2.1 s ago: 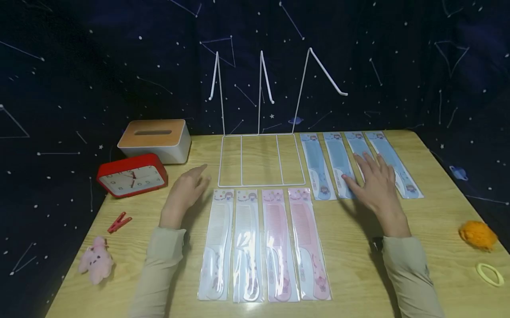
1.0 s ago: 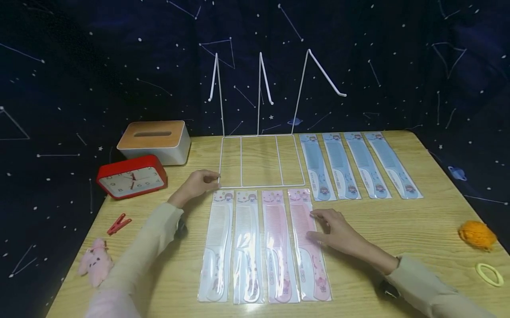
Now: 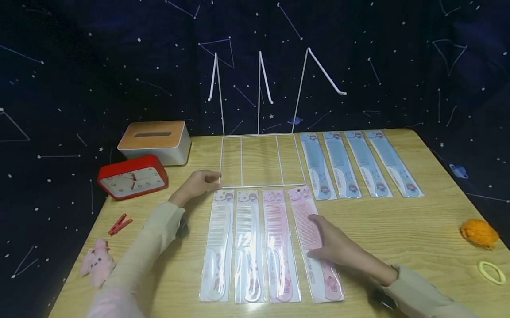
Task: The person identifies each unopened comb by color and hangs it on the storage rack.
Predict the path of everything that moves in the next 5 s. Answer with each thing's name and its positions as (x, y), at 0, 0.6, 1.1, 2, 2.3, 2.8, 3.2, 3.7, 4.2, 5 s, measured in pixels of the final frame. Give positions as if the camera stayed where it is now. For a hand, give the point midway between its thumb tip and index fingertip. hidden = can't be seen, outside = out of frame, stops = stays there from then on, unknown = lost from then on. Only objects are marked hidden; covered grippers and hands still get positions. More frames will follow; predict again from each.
pink packaged comb: (315, 240) (291, 189) (249, 153) (241, 150) (232, 131) (224, 115) (224, 108) (218, 104) stops
right hand: (314, 234) (299, 190) (259, 156) (253, 152) (243, 136) (235, 124) (238, 125) (255, 138) (280, 190) (271, 235)

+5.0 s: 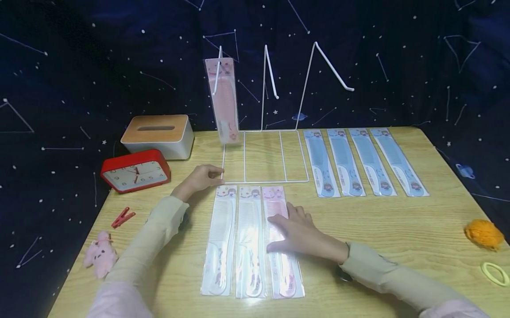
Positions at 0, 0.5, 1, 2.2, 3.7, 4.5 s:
pink packaged comb: (280, 239) (293, 236) (297, 229) (245, 149) (224, 106) (224, 104)
right hand: (273, 232) (288, 227) (296, 213) (248, 141) (240, 117) (261, 176)

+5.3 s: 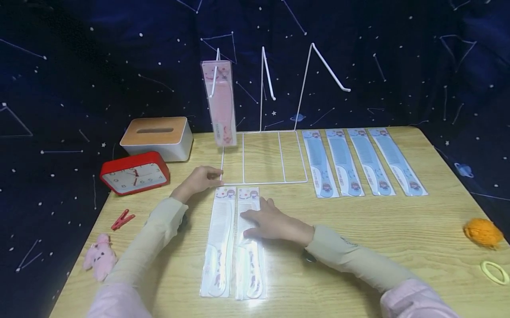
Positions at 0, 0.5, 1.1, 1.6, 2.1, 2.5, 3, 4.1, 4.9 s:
white packaged comb: (249, 239) (267, 241) (269, 240) (273, 226) (280, 171) (279, 158) (267, 123) (264, 106) (264, 106)
right hand: (248, 223) (259, 232) (268, 225) (274, 208) (292, 165) (291, 149) (279, 117) (279, 140) (236, 215)

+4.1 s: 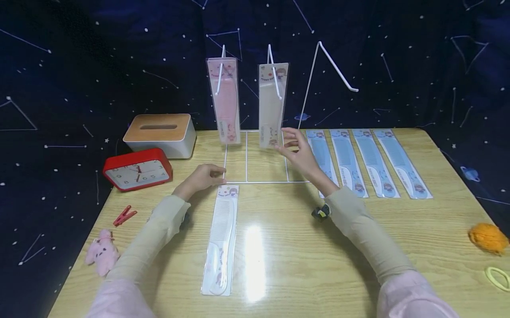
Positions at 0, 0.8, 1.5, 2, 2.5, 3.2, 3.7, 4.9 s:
white packaged comb: (222, 238) (222, 238) (241, 239) (262, 241) (270, 231) (285, 160) (275, 137) (271, 110)
right hand: (284, 139) (238, 215) (234, 227) (253, 231) (263, 214) (289, 151) (280, 128) (285, 124)

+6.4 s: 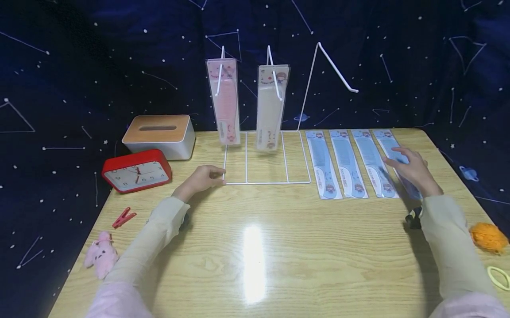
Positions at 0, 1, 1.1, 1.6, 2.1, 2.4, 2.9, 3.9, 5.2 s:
blue packaged comb: (399, 162) (405, 165) (405, 164) (403, 153) (393, 151) (378, 156) (360, 153) (321, 103) (316, 101)
right hand: (394, 152) (405, 167) (408, 166) (407, 155) (397, 163) (382, 172) (365, 166) (326, 121) (374, 165)

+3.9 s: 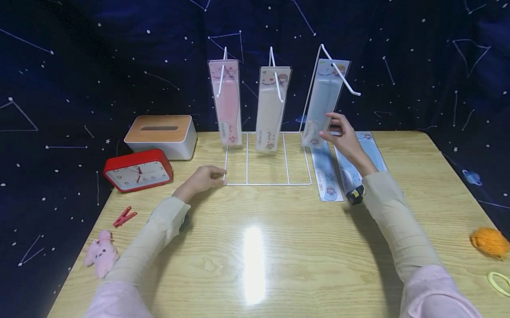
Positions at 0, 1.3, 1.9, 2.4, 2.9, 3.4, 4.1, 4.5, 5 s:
blue packaged comb: (376, 159) (376, 165) (379, 168) (383, 165) (382, 153) (377, 150) (349, 149) (333, 124) (325, 113)
right hand: (328, 123) (376, 167) (378, 171) (384, 166) (383, 160) (378, 171) (353, 166) (338, 139) (331, 127)

